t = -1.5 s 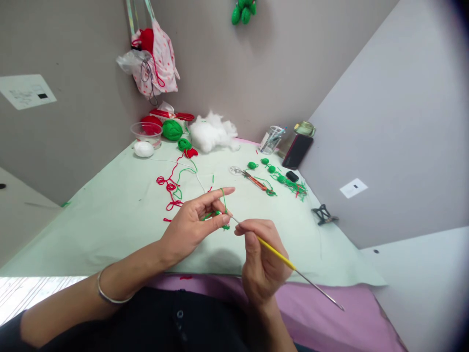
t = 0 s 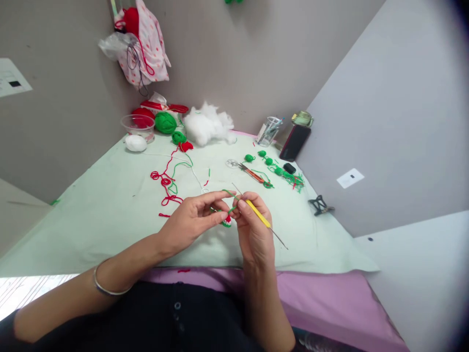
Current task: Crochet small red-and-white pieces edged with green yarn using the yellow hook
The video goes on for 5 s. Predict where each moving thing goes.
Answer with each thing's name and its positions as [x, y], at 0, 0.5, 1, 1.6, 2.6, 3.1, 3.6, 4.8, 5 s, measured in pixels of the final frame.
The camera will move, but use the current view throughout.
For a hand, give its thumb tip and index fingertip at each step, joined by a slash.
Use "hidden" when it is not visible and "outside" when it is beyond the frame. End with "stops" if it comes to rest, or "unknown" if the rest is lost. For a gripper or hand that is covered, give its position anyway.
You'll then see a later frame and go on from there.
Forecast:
yellow crochet hook: [259, 215] [250, 237] [253, 224] [279, 236] [280, 236] [279, 234] [279, 232] [269, 225] [273, 232]
left hand: [230, 213]/[237, 197] [228, 205]/[229, 186] [230, 211]/[235, 194] [226, 207]/[230, 192] [228, 211]/[232, 197] [228, 212]/[232, 198] [228, 216]/[233, 202] [229, 208]/[232, 192] [233, 214]/[231, 185]
right hand: [238, 201]/[242, 200] [225, 219]/[233, 213] [233, 210]/[233, 209] [266, 215]/[241, 212] [252, 211]/[238, 220] [250, 210]/[236, 220] [246, 209]/[235, 223] [250, 207]/[240, 221] [252, 212]/[241, 220]

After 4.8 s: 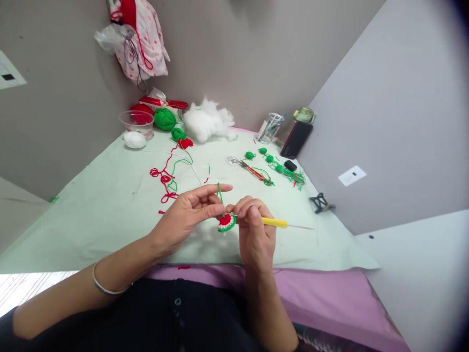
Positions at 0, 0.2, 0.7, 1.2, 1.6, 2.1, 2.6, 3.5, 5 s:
yellow crochet hook: [270, 222] [274, 230] [271, 229] [264, 232] [273, 221] [273, 215] [271, 229] [275, 234] [278, 232]
red-and-white crochet piece with green edging: [226, 222] [229, 216] [235, 222] [225, 219] [238, 223] [244, 216] [235, 213] [244, 214] [234, 218]
left hand: [229, 205]/[233, 189] [233, 212]/[231, 181] [240, 219]/[231, 180] [233, 202]/[228, 175] [215, 185]/[212, 164] [198, 166]/[204, 160] [239, 207]/[240, 202] [235, 209]/[224, 218] [240, 209]/[244, 193]
right hand: [250, 204]/[240, 218] [253, 209]/[241, 217] [253, 210]/[238, 213] [230, 218]/[236, 216] [248, 217]/[250, 218] [251, 210]/[254, 213] [245, 218]/[243, 212] [244, 218]/[251, 216] [254, 218]/[246, 212]

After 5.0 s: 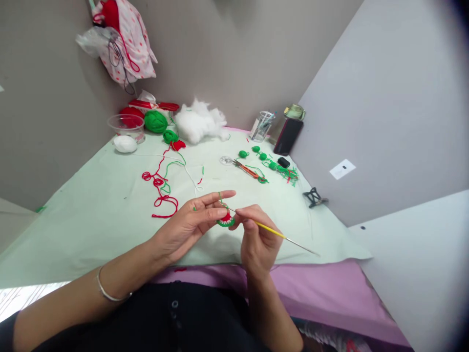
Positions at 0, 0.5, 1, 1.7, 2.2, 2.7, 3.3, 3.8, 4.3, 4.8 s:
yellow crochet hook: [269, 229] [261, 239] [272, 226] [267, 217] [264, 212] [266, 213] [269, 221] [259, 232] [257, 227] [257, 226]
red-and-white crochet piece with green edging: [226, 218] [225, 216] [215, 217] [227, 216] [231, 213] [232, 212] [234, 213] [234, 212] [232, 213] [227, 214]
left hand: [231, 208]/[235, 192] [231, 206]/[237, 193] [223, 209]/[235, 199] [230, 208]/[239, 206] [233, 209]/[240, 204] [232, 214]/[230, 202] [229, 209]/[225, 207] [230, 216]/[230, 210] [226, 214]/[225, 212] [225, 209]/[228, 206]
right hand: [246, 217]/[237, 211] [237, 218]/[233, 207] [250, 219]/[241, 214] [246, 211]/[239, 206] [245, 206]/[238, 201] [247, 207]/[242, 202] [246, 208]/[241, 204] [242, 212]/[232, 208] [234, 210]/[233, 207] [231, 213]/[230, 207]

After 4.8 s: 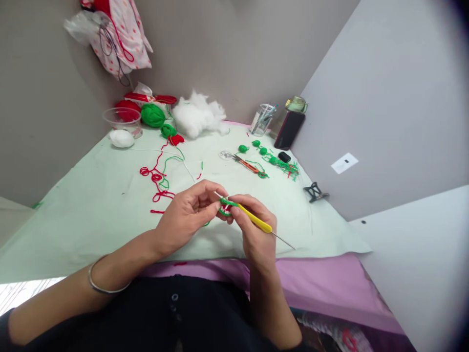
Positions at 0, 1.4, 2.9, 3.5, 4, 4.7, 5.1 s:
yellow crochet hook: [256, 220] [260, 227] [257, 241] [241, 260] [251, 258] [232, 257] [248, 260]
red-and-white crochet piece with green edging: [226, 208] [229, 210] [226, 210] [223, 198] [219, 199] [220, 201] [223, 209]
left hand: [223, 203]/[226, 201] [210, 184]/[203, 187] [229, 209]/[231, 181] [217, 202]/[222, 184] [213, 200]/[224, 180] [223, 202]/[221, 175] [226, 209]/[232, 183]
right hand: [229, 208]/[229, 201] [233, 212]/[237, 212] [233, 219]/[229, 211] [227, 229]/[220, 221] [232, 231]/[222, 224] [223, 227]/[214, 214] [228, 228]/[220, 223]

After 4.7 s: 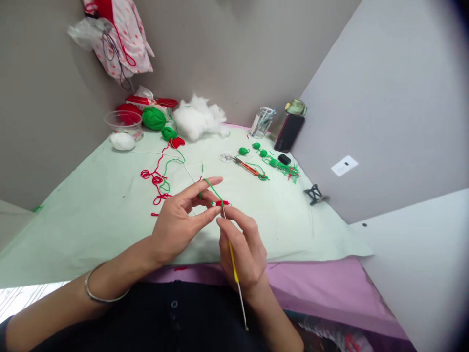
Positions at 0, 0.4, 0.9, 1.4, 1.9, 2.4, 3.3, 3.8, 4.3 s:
yellow crochet hook: [234, 262] [250, 265] [260, 255] [267, 251] [269, 235] [257, 249] [266, 228] [277, 225] [244, 249]
red-and-white crochet piece with green edging: [221, 204] [225, 213] [217, 207] [215, 205] [227, 217] [225, 218] [229, 219] [221, 216] [224, 220]
left hand: [224, 206]/[222, 179] [228, 213]/[233, 187] [221, 209]/[226, 181] [215, 209]/[229, 194] [232, 219]/[238, 195] [230, 207]/[236, 196] [235, 214]/[240, 194] [232, 208]/[237, 199] [234, 212]/[235, 191]
right hand: [224, 231]/[215, 218] [230, 233]/[222, 227] [234, 233]/[226, 224] [240, 234]/[233, 227] [242, 220]/[237, 214] [236, 219]/[229, 210] [244, 214]/[236, 209] [251, 214]/[243, 209] [232, 219]/[226, 208]

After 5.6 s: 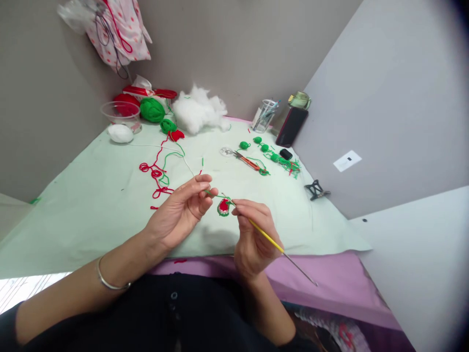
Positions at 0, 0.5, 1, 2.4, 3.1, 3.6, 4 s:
yellow crochet hook: [267, 237] [266, 227] [285, 214] [273, 209] [257, 258] [273, 220] [271, 214]
red-and-white crochet piece with green edging: [224, 207] [226, 214] [223, 219] [234, 217] [228, 213] [232, 223] [224, 219]
left hand: [209, 185]/[209, 178] [232, 208]/[236, 186] [232, 208]/[234, 186] [233, 207]/[228, 212] [239, 203]/[225, 212] [238, 210]/[224, 215] [236, 206]/[224, 212]
right hand: [240, 213]/[236, 208] [240, 211]/[234, 206] [263, 205]/[255, 203] [253, 203]/[244, 203] [234, 218]/[234, 212] [252, 214]/[247, 210] [256, 210]/[246, 205]

